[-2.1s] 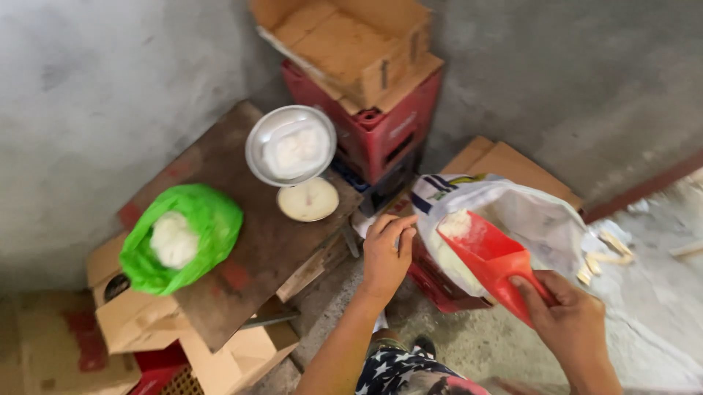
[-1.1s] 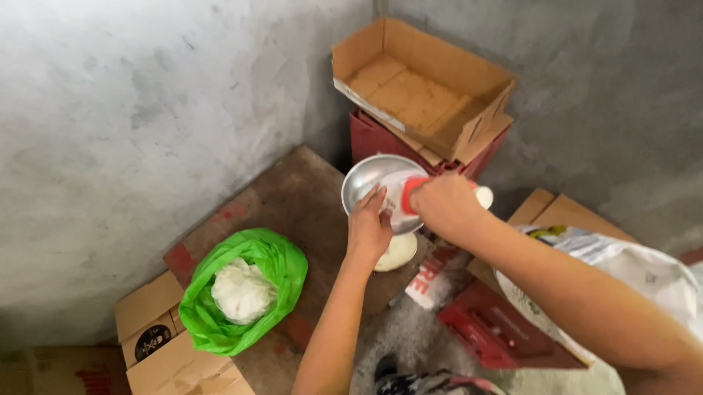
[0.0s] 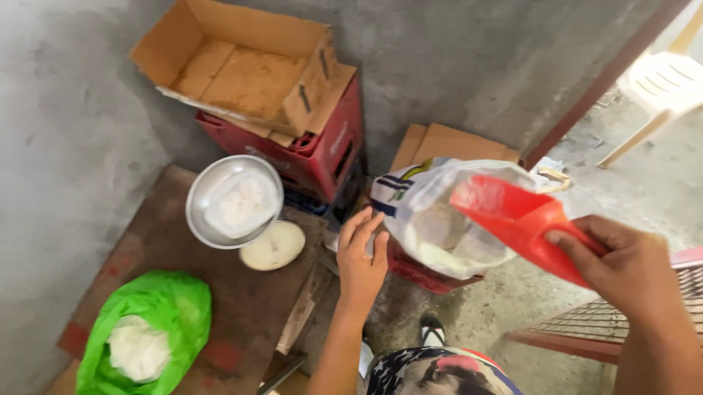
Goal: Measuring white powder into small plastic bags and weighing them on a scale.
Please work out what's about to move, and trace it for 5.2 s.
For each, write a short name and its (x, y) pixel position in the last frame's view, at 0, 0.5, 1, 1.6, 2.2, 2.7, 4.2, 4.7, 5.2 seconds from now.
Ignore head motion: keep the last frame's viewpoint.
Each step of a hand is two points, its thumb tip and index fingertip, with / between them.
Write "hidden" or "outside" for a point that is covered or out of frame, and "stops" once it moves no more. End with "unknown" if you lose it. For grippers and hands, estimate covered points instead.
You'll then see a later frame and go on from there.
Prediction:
red plastic scoop: (522, 223) (473, 238) (453, 240) (474, 232) (445, 227) (454, 246) (460, 236) (282, 202) (253, 191)
left hand: (382, 232)/(379, 216) (431, 260)/(427, 238) (418, 248)/(420, 231) (417, 248)/(418, 232) (413, 247)/(415, 231) (414, 248)/(416, 232) (379, 246)/(368, 225) (259, 231)/(231, 210) (238, 227)/(220, 204)
right hand: (558, 237)/(567, 228) (480, 240)/(487, 234) (464, 230)/(470, 233) (479, 235)/(491, 233) (454, 235)/(468, 234) (462, 250)/(472, 248) (494, 245)/(497, 234) (298, 206)/(314, 197) (270, 205)/(283, 197)

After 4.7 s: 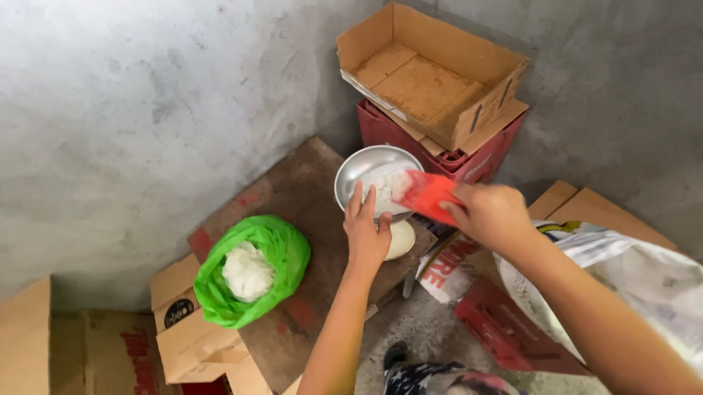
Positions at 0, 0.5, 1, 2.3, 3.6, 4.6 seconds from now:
red plastic scoop: (428, 195) (404, 177) (467, 232) (561, 296) hidden hidden
small clear plastic bag of white powder: (386, 189) (378, 182) (378, 186) (378, 186) (389, 186) (403, 184)
left hand: (386, 214)/(372, 186) (370, 203)/(364, 178) (419, 248)/(411, 216) (510, 335)/(502, 303) (349, 159)/(348, 157) (349, 213)/(368, 220)
right hand: (442, 204)/(459, 202) (414, 194)/(429, 191) (492, 252)/(508, 243) (582, 308)/(588, 294) (444, 95)/(435, 86) (427, 164)/(422, 164)

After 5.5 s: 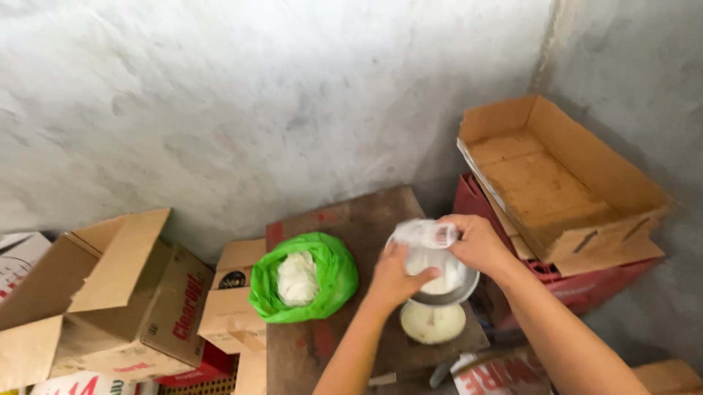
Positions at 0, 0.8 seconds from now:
left hand: (430, 264)/(412, 232) (439, 266)/(431, 251)
right hand: (438, 242)/(434, 232) (415, 218)/(412, 215)

